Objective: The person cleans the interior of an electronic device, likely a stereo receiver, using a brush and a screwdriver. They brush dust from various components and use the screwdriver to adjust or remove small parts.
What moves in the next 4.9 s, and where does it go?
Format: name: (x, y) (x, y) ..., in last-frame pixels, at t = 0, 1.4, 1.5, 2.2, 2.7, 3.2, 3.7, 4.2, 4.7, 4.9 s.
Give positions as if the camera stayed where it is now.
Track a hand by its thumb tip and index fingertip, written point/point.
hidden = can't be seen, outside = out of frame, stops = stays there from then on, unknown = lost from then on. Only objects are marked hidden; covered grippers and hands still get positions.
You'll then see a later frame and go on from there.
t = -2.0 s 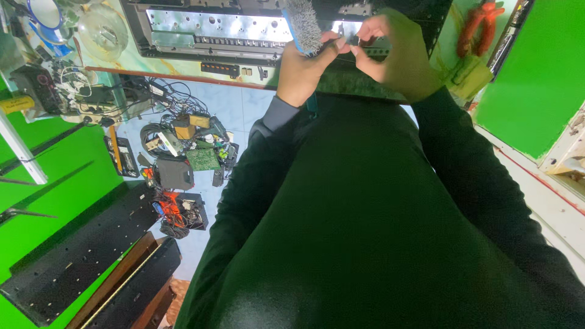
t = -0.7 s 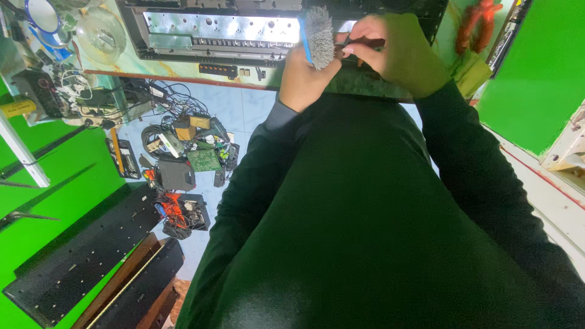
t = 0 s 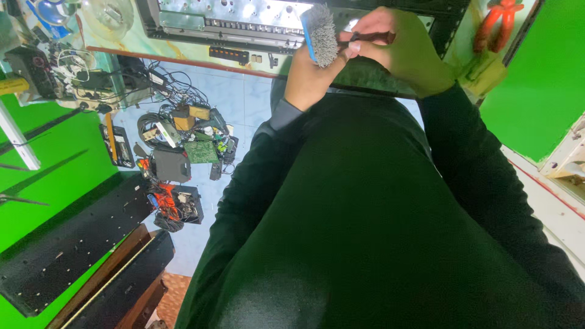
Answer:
blue scrub brush with grey bristles: (320, 42) (226, 45) (221, 43) (201, 42) (202, 40) (197, 38) (188, 38) stops
small black plastic button piece: (346, 44) (242, 56) (243, 51) (264, 35) (265, 32) (265, 32) (261, 33) (255, 33) (261, 35) (263, 35)
left hand: (349, 54)/(346, 40) (242, 63)/(244, 53) (240, 59)/(239, 52) (221, 51)/(223, 54) (223, 52)/(223, 47) (219, 51)/(221, 48) (211, 49)/(214, 44) (207, 47)/(211, 44) (208, 48)/(208, 43) (207, 48)/(206, 42)
right hand: (351, 50)/(354, 36) (248, 56)/(247, 46) (252, 49)/(252, 40) (271, 39)/(278, 32) (277, 44)/(272, 32) (276, 43)/(276, 37) (268, 46)/(268, 38) (262, 48)/(260, 34) (258, 46)/(257, 35) (271, 45)/(273, 36)

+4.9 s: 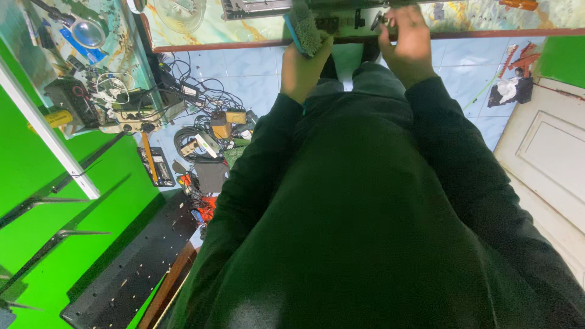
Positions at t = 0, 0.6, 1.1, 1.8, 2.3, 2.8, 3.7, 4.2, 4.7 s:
blue scrub brush with grey bristles: (303, 37) (305, 35) (305, 39) (330, 27) (429, 1) outside outside outside outside
small black plastic button piece: (377, 21) (379, 18) (373, 21) (443, 43) (524, 8) outside hidden hidden hidden
left hand: (330, 44)/(324, 38) (329, 42)/(326, 42) (329, 45)/(323, 43) (361, 37)/(353, 45) (468, 6)/(450, 20) (491, 6)/outside outside outside outside
right hand: (387, 29)/(389, 19) (389, 28)/(391, 17) (383, 31)/(383, 21) (429, 28)/(425, 35) outside outside outside outside outside

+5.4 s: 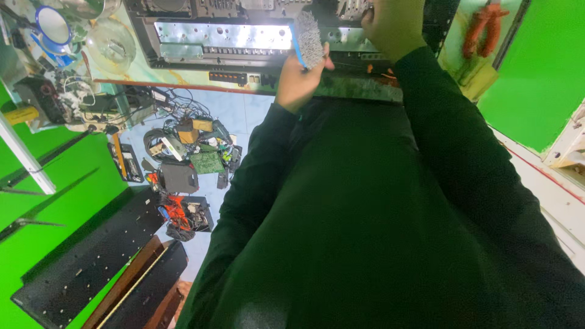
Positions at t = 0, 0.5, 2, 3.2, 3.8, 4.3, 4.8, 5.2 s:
blue scrub brush with grey bristles: (307, 48) (313, 41) (298, 41) (299, 42) (298, 42) (294, 40) (288, 35) (287, 33)
orange and black screwdriver: (371, 69) (371, 69) (371, 69) (371, 69) (371, 69) (371, 69) (356, 60) (345, 52)
small black plastic button piece: hidden (351, 40) (369, 16) (376, 17) hidden hidden hidden hidden
left hand: (328, 50)/(332, 64) (341, 48)/(340, 44) (320, 47)/(327, 45) (318, 47)/(325, 44) (318, 49)/(324, 46) (315, 47)/(322, 48) (309, 46)/(316, 34) (305, 34)/(318, 39)
right hand: (375, 11)/(378, 8) (358, 47)/(363, 34) (367, 21)/(374, 14) (372, 17)/(377, 16) (371, 12)/(378, 10) (370, 17)/(370, 11) (351, 61)/(353, 51) (351, 65)/(347, 52)

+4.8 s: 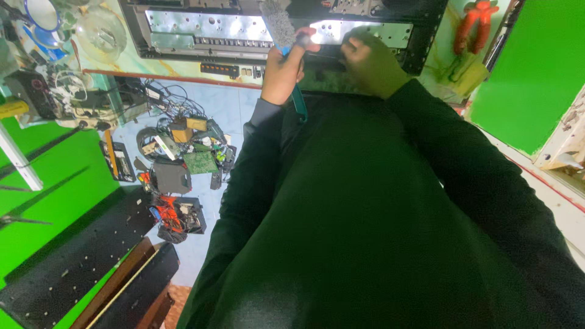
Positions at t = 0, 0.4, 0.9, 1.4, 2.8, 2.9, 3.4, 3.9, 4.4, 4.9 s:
blue scrub brush with grey bristles: (282, 35) (280, 33) (275, 22) (297, 29) (334, 35) stops
orange and black screwdriver: (349, 61) (337, 53) (377, 80) (471, 32) (413, 32) (407, 33) (414, 28) (395, 69) (396, 85) (404, 82)
left hand: (302, 45)/(309, 34) (299, 33)/(311, 39) (295, 31)/(307, 35) (312, 41)/(319, 47) (346, 47)/(355, 45) (346, 48)/(360, 38) (344, 46)/(358, 37) (345, 47)/(359, 37) (346, 50)/(355, 46) (345, 48)/(353, 46)
right hand: (343, 62)/(345, 53) (344, 66)/(340, 54) (374, 47)/(367, 21) (405, 25)/(402, 29) (394, 43)/(393, 27) (393, 43)/(392, 27) (394, 38)/(394, 27) (380, 64)/(383, 46) (387, 67)/(384, 47) (387, 64)/(385, 51)

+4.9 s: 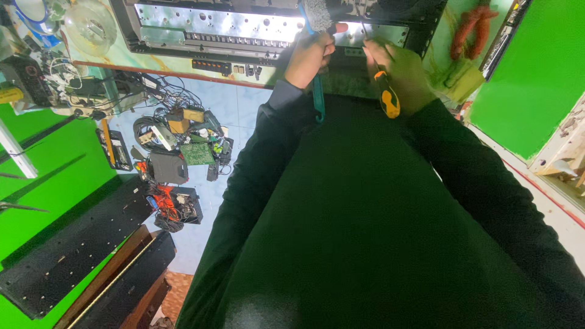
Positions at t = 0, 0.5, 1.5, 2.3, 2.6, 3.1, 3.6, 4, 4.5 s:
orange and black screwdriver: (380, 76) (371, 79) (385, 78) (366, 70) (373, 70) (376, 58) (376, 54) (382, 61) (370, 71)
right hand: (367, 57)/(365, 43) (365, 63)/(362, 47) (364, 53)/(364, 43) (360, 56)/(360, 46) (365, 51)/(362, 38) (366, 44)/(364, 30) (363, 40)/(363, 31) (366, 51)/(365, 38) (363, 59)/(361, 43)

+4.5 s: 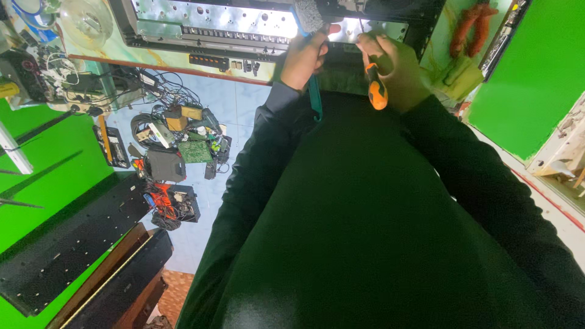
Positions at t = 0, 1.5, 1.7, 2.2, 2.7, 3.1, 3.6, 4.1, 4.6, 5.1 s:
blue scrub brush with grey bristles: (308, 21) (310, 21) (310, 21) (311, 20) (309, 19) (306, 19) (306, 20) (309, 21) (309, 26) (310, 33)
orange and black screwdriver: (371, 69) hidden hidden (413, 0) outside (405, 8) (399, 24) (361, 84) (364, 87) (365, 90)
left hand: (326, 28)/(333, 33) (326, 28)/(337, 29) (327, 30)/(337, 27) (327, 30)/(337, 28) (324, 31)/(336, 27) (325, 28)/(337, 27) (325, 30)/(336, 27) (325, 28)/(335, 27) (326, 33)/(332, 31) (327, 40)/(333, 40)
right hand: (364, 57)/(362, 41) outside outside (390, 14)/(394, 4) outside outside (381, 27)/(377, 18) (361, 76)/(355, 42) (360, 48)/(364, 37) (360, 51)/(361, 43)

